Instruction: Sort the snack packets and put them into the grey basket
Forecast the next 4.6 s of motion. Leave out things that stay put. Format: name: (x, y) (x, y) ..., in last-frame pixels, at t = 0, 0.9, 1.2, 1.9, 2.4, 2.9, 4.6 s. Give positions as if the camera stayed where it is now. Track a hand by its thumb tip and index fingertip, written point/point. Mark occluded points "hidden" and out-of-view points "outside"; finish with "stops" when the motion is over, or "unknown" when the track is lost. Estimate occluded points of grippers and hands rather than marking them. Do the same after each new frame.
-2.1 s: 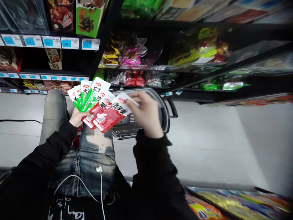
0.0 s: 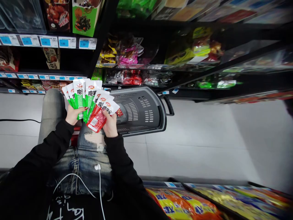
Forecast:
bunch of green and white snack packets: (79, 98) (77, 95) (79, 97) (79, 95) (82, 99) (82, 99) (93, 105)
bunch of red and white snack packets: (102, 114) (108, 111) (107, 113) (103, 111) (103, 111) (102, 112) (119, 108)
left hand: (88, 108)/(84, 101) (82, 102)/(76, 95) (85, 104)/(79, 98) (87, 107)/(82, 99) (90, 110)/(85, 102) (91, 112)/(86, 103) (95, 107)/(89, 102)
right hand: (102, 109)/(105, 106) (111, 108)/(112, 105) (109, 109)/(109, 106) (106, 108)/(108, 105) (106, 109)/(108, 105) (104, 108)/(106, 105) (123, 103)/(123, 104)

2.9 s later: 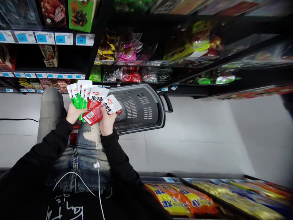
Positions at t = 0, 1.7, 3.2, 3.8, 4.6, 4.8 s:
bunch of green and white snack packets: (81, 98) (92, 103) (65, 93) stops
bunch of red and white snack packets: (101, 110) (117, 106) (115, 109) stops
left hand: (90, 110)/(84, 101) (94, 106)/(87, 100) (70, 97)/(66, 93) (69, 97)/(67, 92) stops
right hand: (102, 106)/(104, 103) (122, 101)/(122, 102) (84, 88)/(85, 89) (77, 91)/(78, 93) (74, 95)/(76, 89) (77, 92)/(80, 90)

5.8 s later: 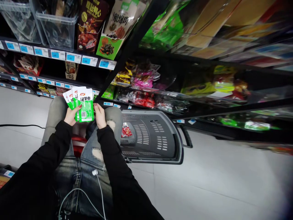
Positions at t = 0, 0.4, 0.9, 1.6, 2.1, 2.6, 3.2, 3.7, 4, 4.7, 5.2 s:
left hand: (82, 106)/(81, 103) (82, 106)/(80, 102) (82, 106)/(81, 102) (83, 106)/(83, 105) (82, 105)/(81, 103) (82, 106)/(82, 104) (83, 106)/(82, 104) (81, 104)/(81, 102) (83, 105)/(83, 104) (83, 107)/(84, 102) (80, 105)/(67, 99)
right hand: (93, 105)/(90, 106) (99, 103)/(101, 104) (92, 106)/(94, 107) (86, 108)/(90, 106) (98, 105)/(99, 105) (89, 106)/(92, 102) (101, 104)/(106, 103) (92, 107)/(93, 105) unknown

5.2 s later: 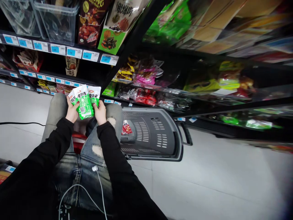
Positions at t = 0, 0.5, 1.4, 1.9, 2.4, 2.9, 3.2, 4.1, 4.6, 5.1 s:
bunch of green and white snack packets: (83, 102) (84, 104) (82, 105) (83, 108) (83, 106) (80, 105) (79, 106) (81, 106) (80, 105) (83, 106)
green and white snack packet: hidden hidden hidden hidden hidden (97, 96) (81, 101) (103, 98) (99, 101) hidden
left hand: (81, 102)/(67, 95) (85, 104)/(73, 93) (82, 104)/(83, 101) (86, 107)/(86, 103) (86, 104)/(84, 101) (80, 102)/(77, 98) (78, 102)/(77, 98) (83, 101)/(80, 100) (80, 100)/(80, 100) (83, 102)/(82, 101)
right hand: (93, 103)/(94, 103) (87, 105)/(86, 103) (102, 100)/(103, 99) (88, 105)/(84, 103) (84, 110)/(85, 102) (93, 106)/(94, 98) (82, 106)/(83, 101) (104, 100)/(108, 103) (101, 101)/(103, 104) (91, 103)/(91, 105)

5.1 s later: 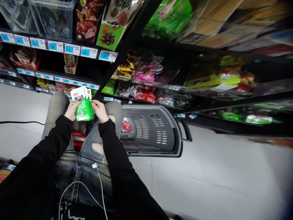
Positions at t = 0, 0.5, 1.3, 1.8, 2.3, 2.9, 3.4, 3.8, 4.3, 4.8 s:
green and white snack packet: hidden hidden (82, 100) (96, 102) (102, 101) hidden hidden hidden hidden hidden
green and white snack packet: hidden hidden hidden hidden hidden hidden (108, 102) (101, 104) (103, 100) hidden
right hand: (90, 101)/(90, 103) (87, 103)/(91, 100) (83, 104)/(84, 99) (97, 99)/(100, 100) (103, 98)/(107, 99) (85, 104)/(92, 100) (105, 100)/(108, 97) (105, 98)/(103, 94) (106, 98)/(105, 99) unknown

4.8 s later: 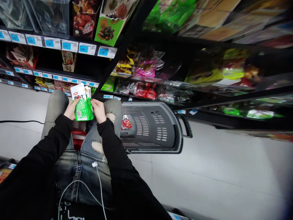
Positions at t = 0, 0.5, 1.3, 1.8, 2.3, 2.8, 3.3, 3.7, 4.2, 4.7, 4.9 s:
green and white snack packet: hidden hidden (83, 99) (99, 100) (102, 99) hidden hidden hidden hidden hidden hidden
green and white snack packet: hidden hidden hidden hidden hidden hidden hidden (109, 97) (83, 101) (100, 97) (91, 97)

